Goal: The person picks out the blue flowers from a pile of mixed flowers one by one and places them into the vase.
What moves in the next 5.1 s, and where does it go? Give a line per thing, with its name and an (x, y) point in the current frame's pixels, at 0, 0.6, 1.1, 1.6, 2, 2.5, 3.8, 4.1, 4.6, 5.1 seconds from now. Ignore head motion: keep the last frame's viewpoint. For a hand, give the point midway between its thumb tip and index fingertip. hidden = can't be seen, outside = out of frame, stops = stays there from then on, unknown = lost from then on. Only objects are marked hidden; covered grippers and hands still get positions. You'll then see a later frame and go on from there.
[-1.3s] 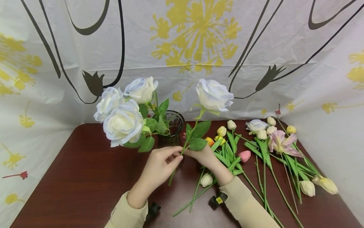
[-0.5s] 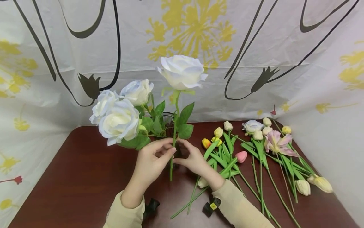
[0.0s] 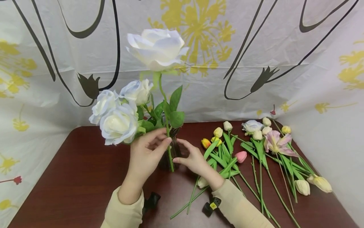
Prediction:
pale blue rose: (158, 50) (103, 45) (56, 53) (19, 60) (11, 66) (7, 75) (38, 109) (58, 107) (72, 107) (82, 108)
left hand: (172, 135) (165, 128) (155, 122) (142, 115) (134, 111) (131, 110) (143, 122) (148, 125) (151, 126) (154, 127)

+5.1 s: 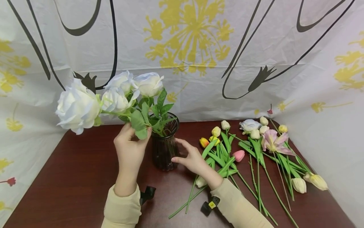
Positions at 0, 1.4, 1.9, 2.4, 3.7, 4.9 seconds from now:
pale blue rose: (78, 107) (85, 122) (88, 123) stops
left hand: (153, 126) (150, 136) (154, 139) (160, 141) (160, 146) (160, 145)
right hand: (176, 149) (176, 149) (176, 149) (177, 149) (182, 149) (238, 134)

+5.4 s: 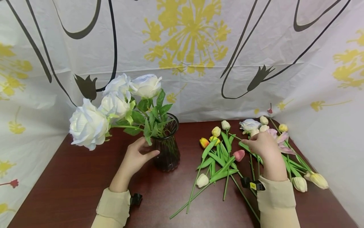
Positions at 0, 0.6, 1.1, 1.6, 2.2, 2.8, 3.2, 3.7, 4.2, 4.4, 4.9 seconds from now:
pale blue rose: (250, 125) (250, 125) (250, 125) (250, 125) (249, 125) (251, 123) (247, 120) (240, 119) (235, 115) (238, 106) (239, 98)
right hand: (249, 146) (254, 154) (253, 157) (254, 160) (254, 159) (254, 154) (253, 150) (249, 146) (247, 145) (247, 143) (245, 137)

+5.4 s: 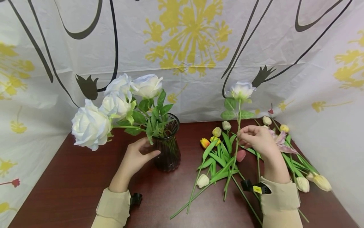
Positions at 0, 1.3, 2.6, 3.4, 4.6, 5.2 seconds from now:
pale blue rose: (242, 91) (238, 86) (223, 97) (220, 101) (205, 96) (185, 85)
left hand: (161, 146) (165, 154) (189, 158) (191, 164) (185, 162) (181, 155)
right hand: (242, 135) (230, 135) (204, 145) (198, 149) (196, 148) (186, 149)

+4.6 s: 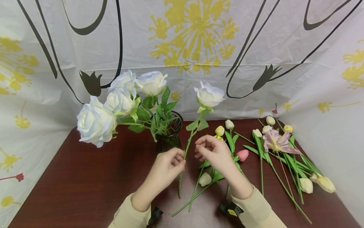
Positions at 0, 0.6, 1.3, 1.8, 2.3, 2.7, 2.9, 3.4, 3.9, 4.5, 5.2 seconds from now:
pale blue rose: (209, 95) (189, 83) (143, 76) (96, 70) (52, 62) (29, 61) (19, 69) (11, 77) (9, 79) (23, 78) (40, 83)
left hand: (188, 160) (184, 154) (174, 150) (160, 141) (146, 131) (138, 127) (134, 124) (124, 120) (122, 120) (135, 124) (145, 128)
right hand: (200, 146) (189, 148) (181, 152) stops

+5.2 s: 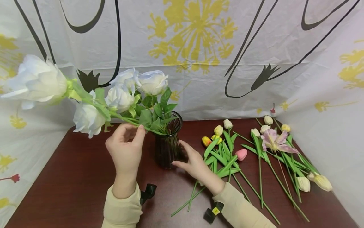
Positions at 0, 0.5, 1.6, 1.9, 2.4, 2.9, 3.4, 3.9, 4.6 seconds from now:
pale blue rose: (38, 82) (67, 90) (56, 97) (53, 98) (72, 102) (104, 106) (117, 107) (117, 108) (134, 106)
left hand: (144, 128) (152, 131) (146, 125) (137, 122) (141, 125) (154, 128) (159, 130) (156, 127) (162, 129)

